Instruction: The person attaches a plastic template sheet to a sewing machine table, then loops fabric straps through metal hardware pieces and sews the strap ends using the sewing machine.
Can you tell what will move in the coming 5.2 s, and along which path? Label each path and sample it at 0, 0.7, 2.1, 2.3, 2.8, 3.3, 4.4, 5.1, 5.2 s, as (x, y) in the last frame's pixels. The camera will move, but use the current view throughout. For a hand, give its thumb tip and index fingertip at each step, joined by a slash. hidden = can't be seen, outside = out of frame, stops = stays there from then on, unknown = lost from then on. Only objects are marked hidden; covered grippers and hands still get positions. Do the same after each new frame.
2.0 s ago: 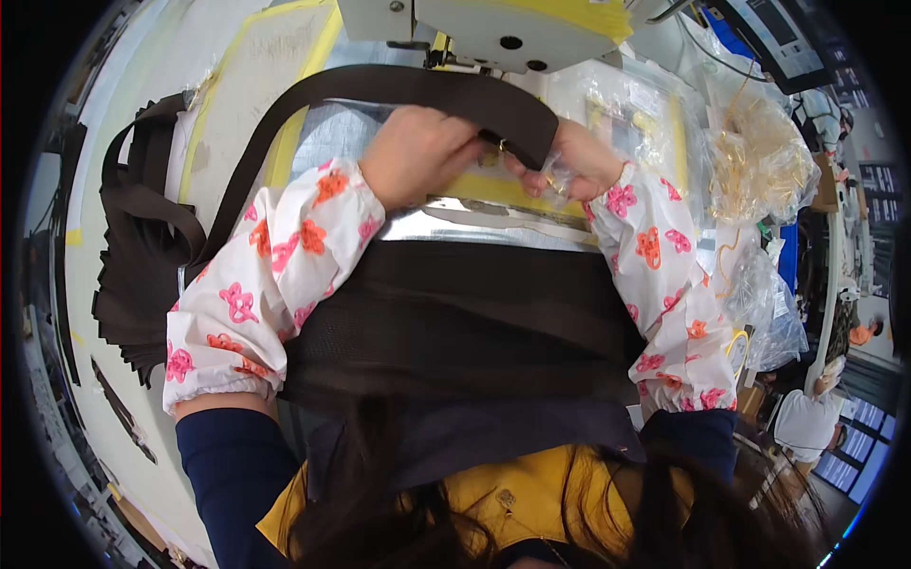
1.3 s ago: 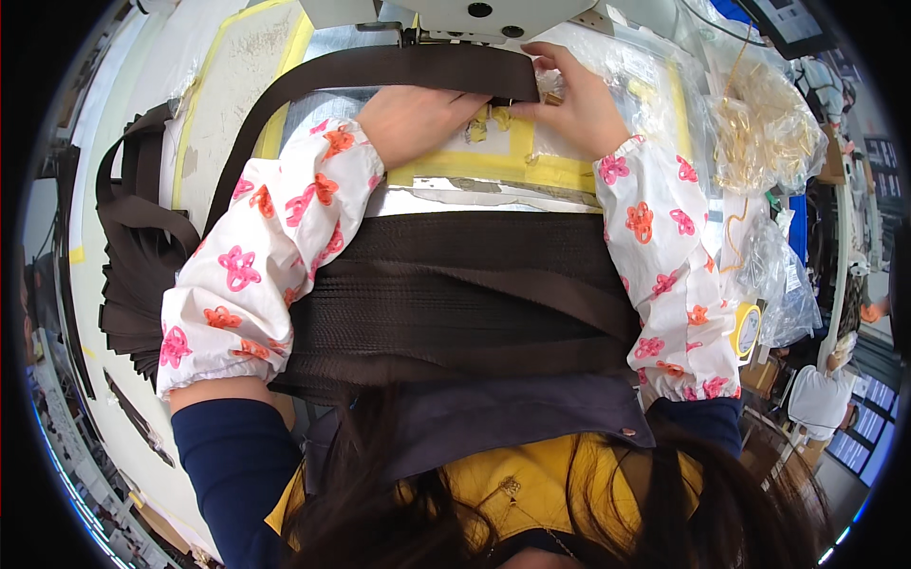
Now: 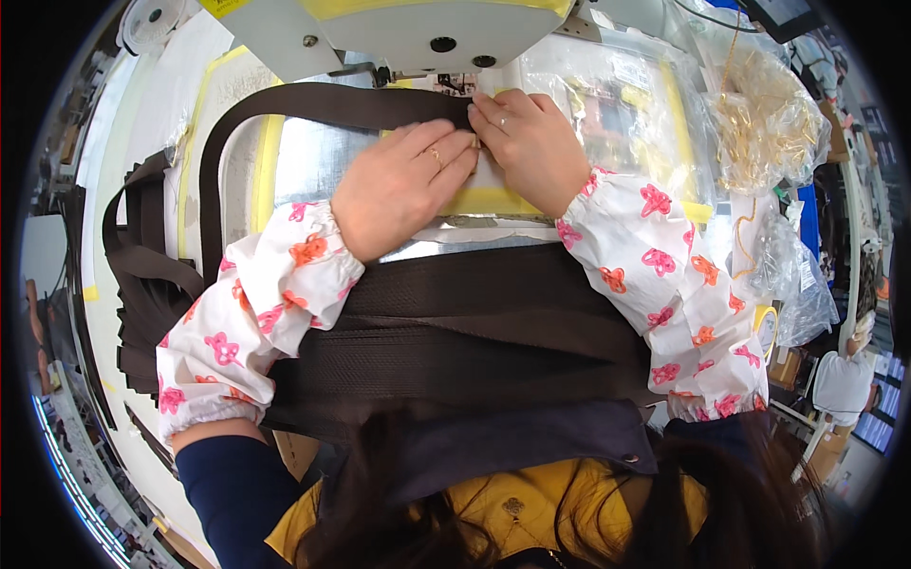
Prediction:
dark brown webbing strap: (256, 102) (234, 118) (231, 115) (229, 118) (228, 118) (225, 121) (221, 139) (153, 165) (183, 131)
left hand: (443, 167)/(461, 140) (420, 141)/(445, 114) (411, 106)/(429, 95) (410, 106)/(431, 93) (417, 150)/(430, 137) (417, 134)/(427, 123) (324, 117)/(321, 109) (241, 118)/(243, 100) (363, 205)/(366, 193)
right hand: (497, 138)/(477, 114) (492, 141)/(479, 122) (510, 114)/(476, 92) (511, 119)/(476, 94) (505, 151)/(472, 131) (510, 131)/(475, 117) (489, 134)/(482, 123) (491, 262)/(496, 242) (490, 252)/(511, 229)

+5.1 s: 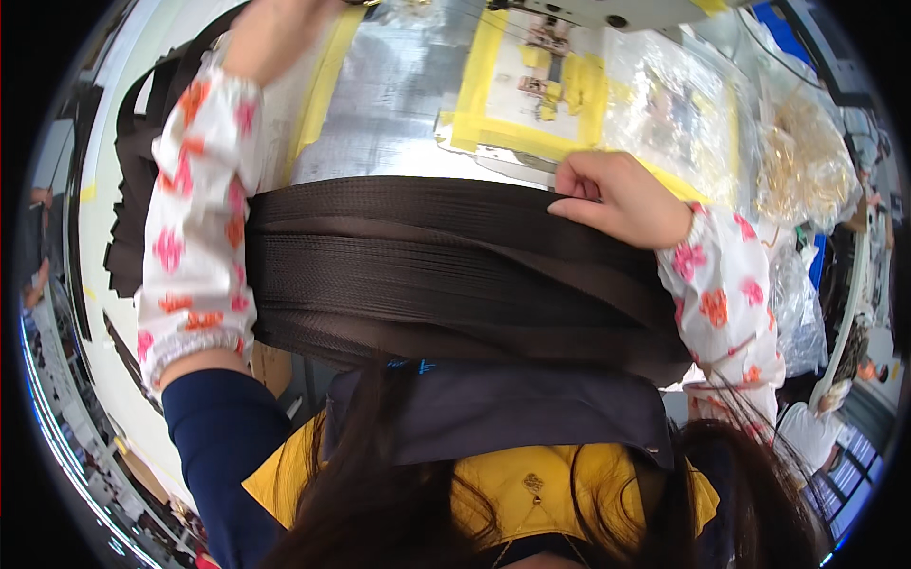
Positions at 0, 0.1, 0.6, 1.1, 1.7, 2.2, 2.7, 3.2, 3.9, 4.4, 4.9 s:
dark brown webbing strap: (214, 31) (257, 5) stops
dark brown webbing strap: hidden hidden (447, 116) (320, 43) (314, 39) (317, 40) (315, 32) (319, 35) (312, 35) (313, 28) (324, 44)
gold metal clasp: hidden hidden hidden hidden hidden hidden hidden (574, 122) (592, 108) (569, 118) (568, 116)
left hand: outside (455, 117)/(456, 109) (406, 87)/(439, 43) (533, 147)/(511, 145) (538, 149)/(515, 147) (535, 151)/(518, 146) (542, 140)/(513, 139) (568, 134)/(568, 121) (561, 92)/(536, 103) (559, 86)/(564, 75) (564, 81)/(556, 62)
right hand: (562, 211)/(572, 194) (562, 202)/(588, 186) (529, 162)/(550, 166) (776, 173)/(781, 178) (766, 164)/(773, 170) (817, 152)/(829, 163) (837, 196)/(840, 204) (574, 133)/(586, 123) (610, 95)/(617, 110) (600, 101)/(599, 98) (591, 103)/(590, 98)

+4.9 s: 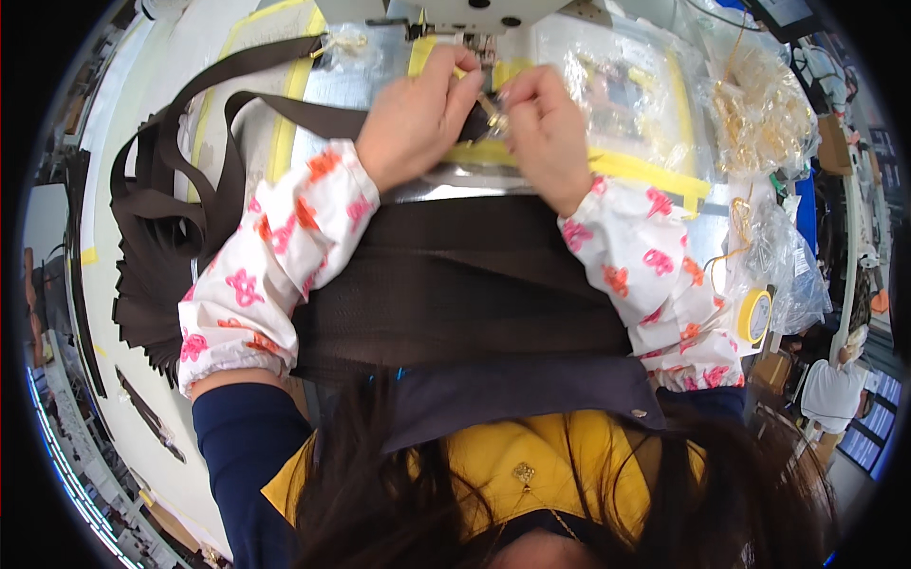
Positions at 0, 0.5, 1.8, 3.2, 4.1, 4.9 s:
dark brown webbing strap: (268, 101) (512, 82) (253, 145) (298, 73) (374, 68) (288, 85)
gold metal clasp: (494, 117) (523, 132) (519, 141) (588, 124) (511, 94) (510, 89)
left hand: (481, 85)/(473, 70) (502, 96)/(490, 77) (496, 107)/(488, 115) (528, 117)/(528, 101) (468, 103)/(483, 85) (471, 111)/(482, 93)
right hand: (513, 99)/(511, 95) (501, 90)/(485, 101) (514, 96)/(503, 94) (556, 95)/(532, 106) (517, 100)/(528, 66) (506, 105)/(505, 70)

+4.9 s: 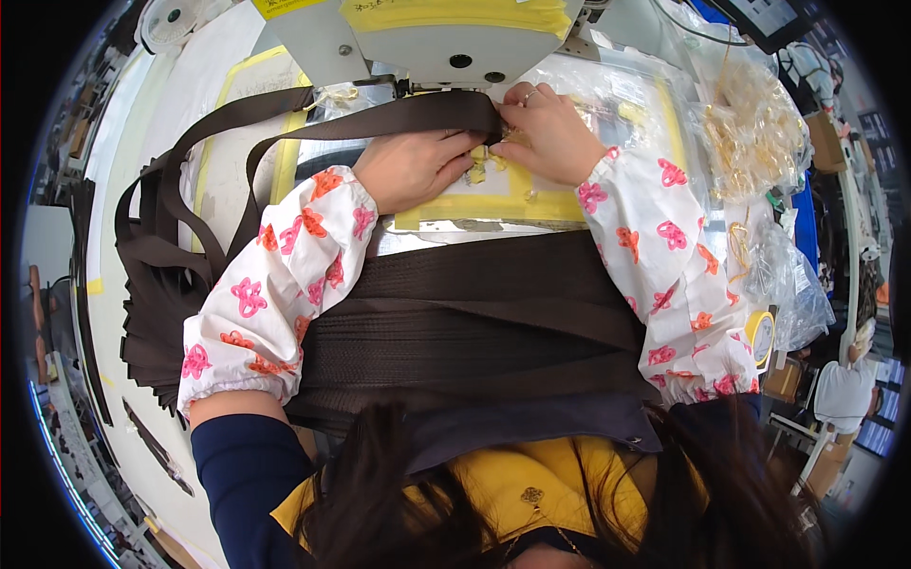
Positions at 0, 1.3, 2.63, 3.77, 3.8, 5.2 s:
dark brown webbing strap: (292, 135) (278, 132) (270, 141) (265, 134) (265, 131) (215, 146)
gold metal clasp: (507, 134) hidden hidden hidden hidden (333, 100)
left hand: (469, 160)/(479, 141) (444, 140)/(462, 129) (430, 128)/(448, 116) (435, 139)/(447, 132) (435, 132)/(448, 126) (173, 160)/(168, 128)
right hand: (504, 151)/(501, 115) (511, 146)/(500, 133) (514, 142)/(488, 115) (515, 133)/(486, 126) (517, 130)/(486, 123) (399, 201)/(392, 182)

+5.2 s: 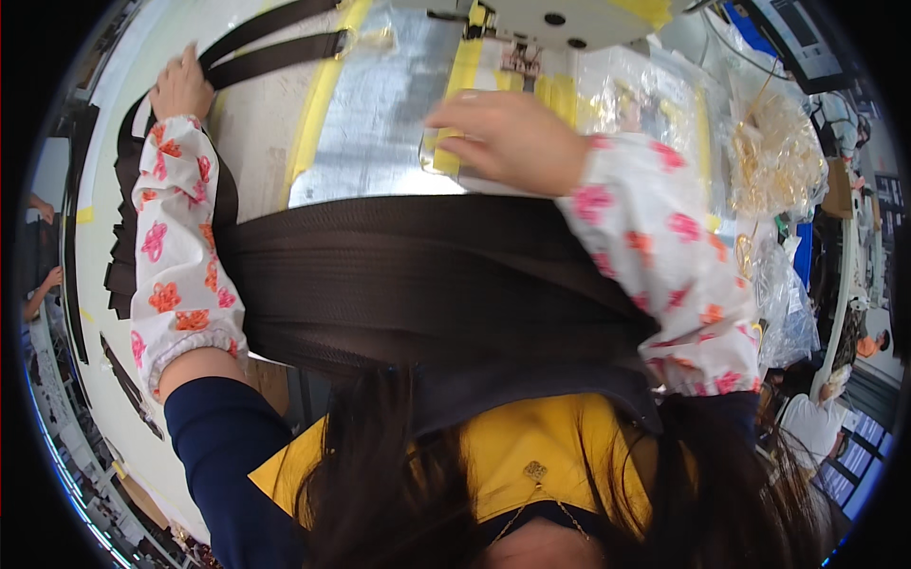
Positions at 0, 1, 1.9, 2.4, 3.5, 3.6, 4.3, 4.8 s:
dark brown webbing strap: hidden (336, 86) (311, 66) (298, 79) (534, 91) (541, 92) (524, 137) (516, 151)
gold metal clasp: hidden hidden (610, 149) (531, 148) (562, 114) (559, 124) (569, 160) (577, 169)
left hand: (192, 78)/(194, 45) (488, 183)/(497, 160) (513, 118)/(513, 113) (516, 115)/(525, 98) (545, 112)/(535, 101) (545, 111)/(532, 98) (532, 102)/(525, 96) (550, 112)/(526, 111)
right hand: (445, 146)/(439, 126) (493, 187)/(495, 184) (608, 149)/(622, 152) (545, 133)/(563, 142) (565, 88)/(562, 102) (565, 88)/(552, 103) (560, 105)/(546, 112) (568, 102)/(547, 104)

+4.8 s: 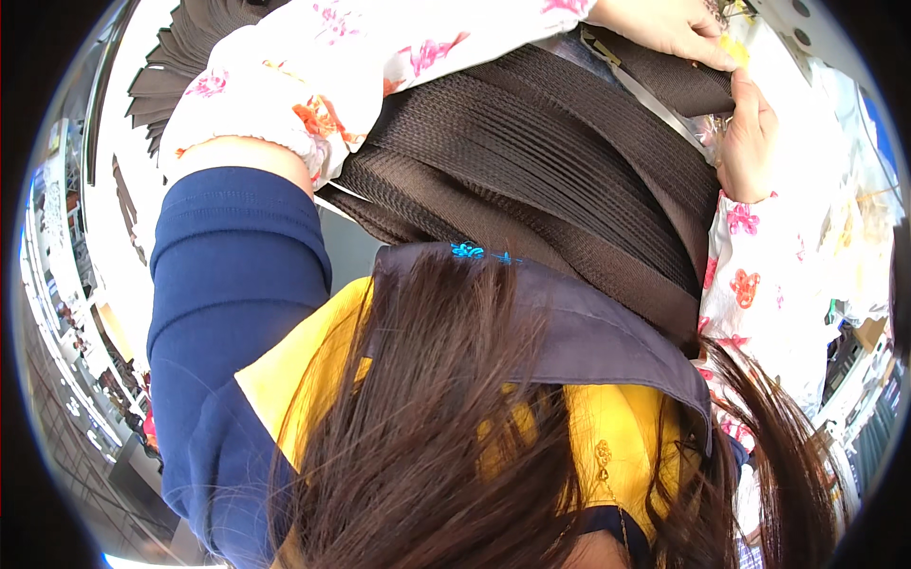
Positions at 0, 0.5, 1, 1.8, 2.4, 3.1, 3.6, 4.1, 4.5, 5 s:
dark brown webbing strap: (669, 78) (663, 74) outside outside outside outside outside outside outside outside
gold metal clasp: (716, 131) (705, 123) (690, 110) (715, 58) (710, 56) (713, 46) hidden hidden hidden hidden
left hand: (729, 63)/(699, 48) (718, 55)/(706, 49) (697, 65)/(683, 58) (667, 27)/(699, 29) (671, 43)/(696, 38) (675, 40)/(703, 36) (667, 40)/(695, 37) (651, 27)/(686, 32) stops
right hand: (739, 68)/(712, 57) (733, 65)/(706, 50) (720, 74)/(701, 87) (743, 56)/(732, 55) (703, 66)/(719, 47) (708, 62)/(727, 46) (703, 62)/(704, 38) (704, 68)/(706, 46) stops

